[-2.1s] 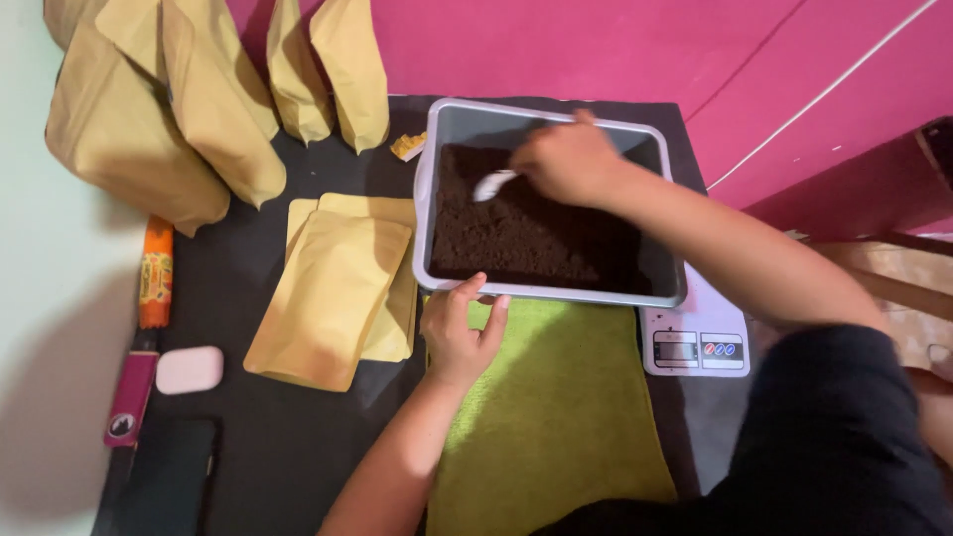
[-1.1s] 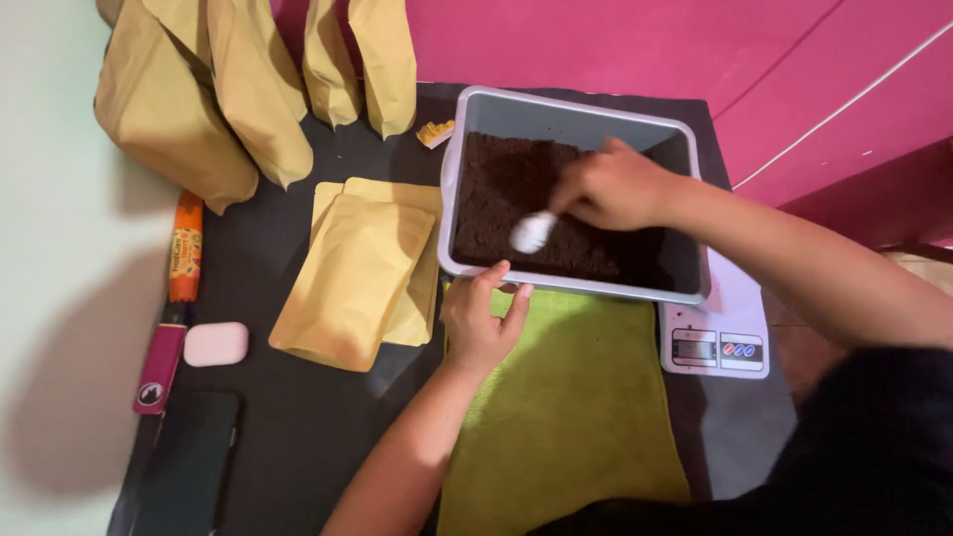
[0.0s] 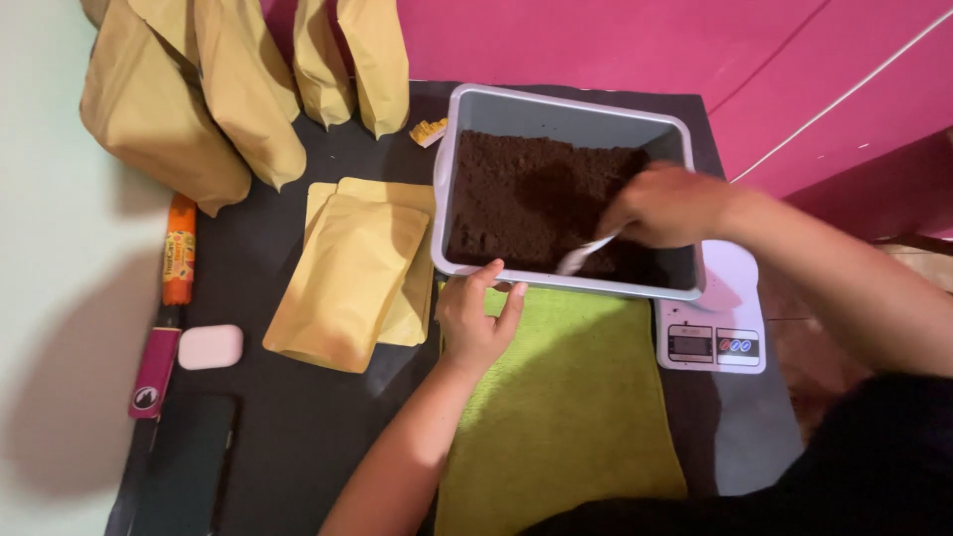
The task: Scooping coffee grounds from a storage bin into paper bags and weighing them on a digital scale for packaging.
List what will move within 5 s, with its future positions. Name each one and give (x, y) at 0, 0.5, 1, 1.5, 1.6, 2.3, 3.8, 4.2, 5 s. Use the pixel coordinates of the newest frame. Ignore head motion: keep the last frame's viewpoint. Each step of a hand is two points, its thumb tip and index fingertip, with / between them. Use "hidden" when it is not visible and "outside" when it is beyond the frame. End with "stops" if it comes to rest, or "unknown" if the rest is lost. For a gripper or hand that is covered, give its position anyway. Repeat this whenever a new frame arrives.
white plastic spoon: (594, 246) (551, 230) (503, 241) (504, 198) (497, 140) (667, 170) (549, 195) (545, 162) (562, 149)
right hand: (610, 233)/(599, 243) (554, 215)/(562, 218) (539, 232)/(530, 236) (525, 177)/(527, 184) (519, 139)/(512, 143) (689, 151)/(690, 162) (561, 190)/(555, 187) (567, 161)/(556, 157) (581, 149)/(590, 150)

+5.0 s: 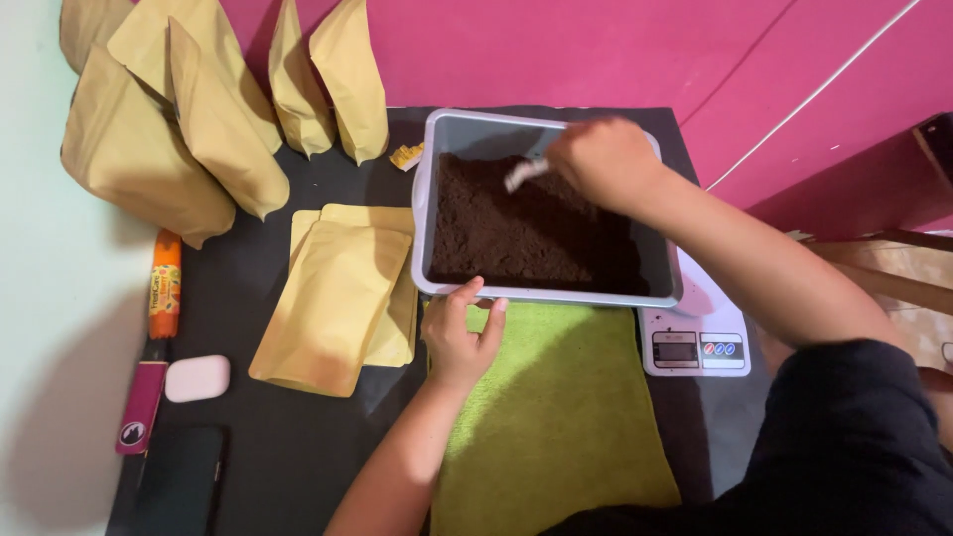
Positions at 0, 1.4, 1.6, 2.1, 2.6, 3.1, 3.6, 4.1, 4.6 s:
white plastic spoon: (536, 167) (616, 219) (503, 189) (590, 214) (666, 203) (719, 192) (690, 198) (579, 210) (578, 219)
kraft paper pouch with foil lining: (331, 305) (331, 305) (331, 305) (331, 305) (301, 320) (317, 255) (452, 378) (480, 408) (429, 364)
left hand: (505, 303)/(484, 281) (505, 290)/(484, 266) (499, 291)/(481, 267) (450, 278)/(406, 247) (417, 290)/(320, 196) (384, 296)/(247, 189) outside/(418, 341) (509, 466)/(538, 454) (457, 436)/(471, 307)
right hand: (554, 166)/(563, 166) (627, 210)/(625, 200) (519, 181)/(518, 176) (624, 224)/(616, 210) (700, 221)/(686, 203) (748, 214)/(739, 196) (716, 213)/(710, 196) (612, 231)/(593, 213) (620, 241)/(587, 220)

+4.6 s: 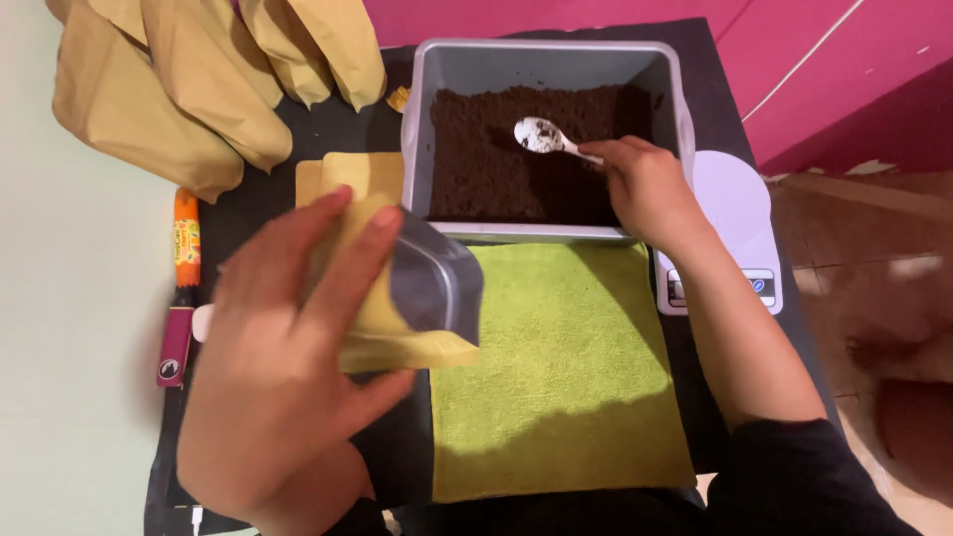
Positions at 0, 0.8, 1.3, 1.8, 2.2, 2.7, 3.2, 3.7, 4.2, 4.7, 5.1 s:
white plastic spoon: (572, 147) (573, 154) (574, 154) (590, 85) (568, 110) (566, 117) (565, 121) (570, 115) (582, 117) (522, 132) (450, 177)
kraft paper pouch with foil lining: (390, 290) (413, 292) (406, 293) (376, 303) (359, 312) (364, 302) (372, 273) (388, 193) (427, 211) (426, 214) (409, 223)
left hand: (415, 357)/(396, 222) (417, 350)/(422, 225) (409, 350)/(415, 227) (389, 366)/(349, 232) (389, 379)/(329, 236) (394, 366)/(333, 227) (402, 341)/(368, 196) (419, 238)/(390, 136) (439, 259)/(424, 135) (442, 263)/(428, 137) (442, 275)/(412, 105)
right hand: (618, 169)/(582, 149) (608, 168)/(585, 152) (614, 170)/(583, 153) (634, 93)/(601, 83) (603, 109)/(578, 108) (590, 117)/(571, 115) (594, 121)/(565, 122) (593, 110)/(577, 102) (621, 95)/(591, 110) (548, 115)/(522, 127) (501, 185)/(485, 185)

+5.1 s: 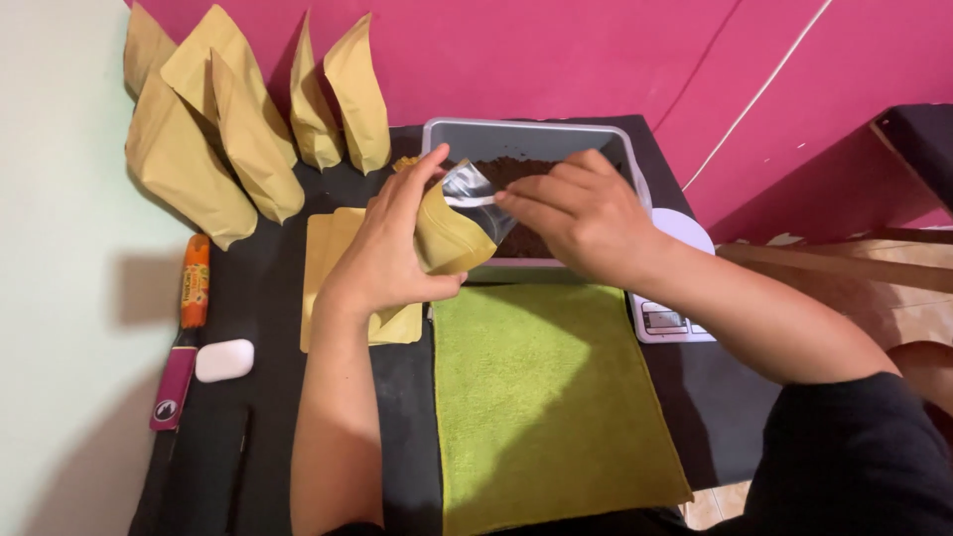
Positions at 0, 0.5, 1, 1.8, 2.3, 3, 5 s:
white plastic spoon: (476, 201) (552, 135) (516, 174) (507, 201) (539, 179) (463, 189) (772, 227)
kraft paper pouch with foil lining: (447, 232) (417, 224) (402, 222) (411, 224) (426, 237) (429, 243) (560, 333)
left hand: (463, 287)/(446, 148) (437, 276)/(411, 149) (425, 268)/(385, 136) (432, 259)/(401, 150) (429, 288)/(422, 173) (439, 292)/(428, 173) (547, 355)/(550, 307)
right hand: (517, 206)/(503, 208) (582, 140)/(569, 131) (545, 170)/(525, 173) (522, 197)/(507, 199) (557, 170)/(544, 174) (482, 183)/(471, 189) (894, 274)/(868, 267)

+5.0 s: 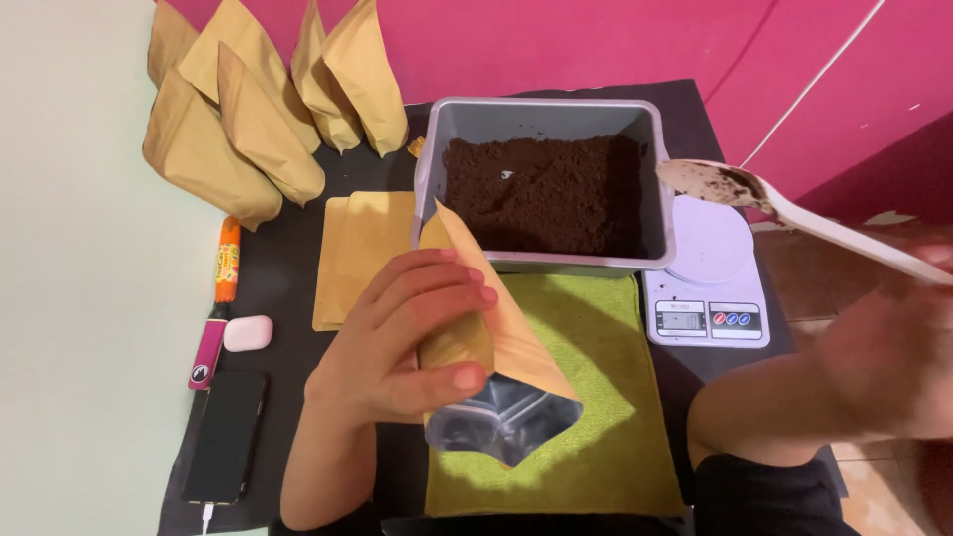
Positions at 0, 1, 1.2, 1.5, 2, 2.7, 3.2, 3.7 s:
white plastic spoon: (804, 219) (770, 208) (767, 203) (722, 190) (585, 160) (550, 198) (543, 204) (553, 181)
kraft paper pouch with foil lining: (491, 342) (450, 312) (511, 388) (510, 387) (362, 237) (405, 230) (409, 230) (426, 238)
left hand: (477, 363)/(481, 315) (426, 402)/(460, 236) (500, 443)/(537, 323) (512, 436)/(540, 331) (360, 288)/(342, 179) (404, 284)/(386, 185) (406, 282)/(393, 188) (419, 285)/(416, 199)
right hand: (951, 284)/(919, 273) (887, 249)/(879, 232) (879, 241)/(862, 222) (798, 198)/(817, 187) (624, 161)/(606, 159) (570, 197)/(555, 196) (559, 200)/(550, 199) (569, 173)/(561, 173)

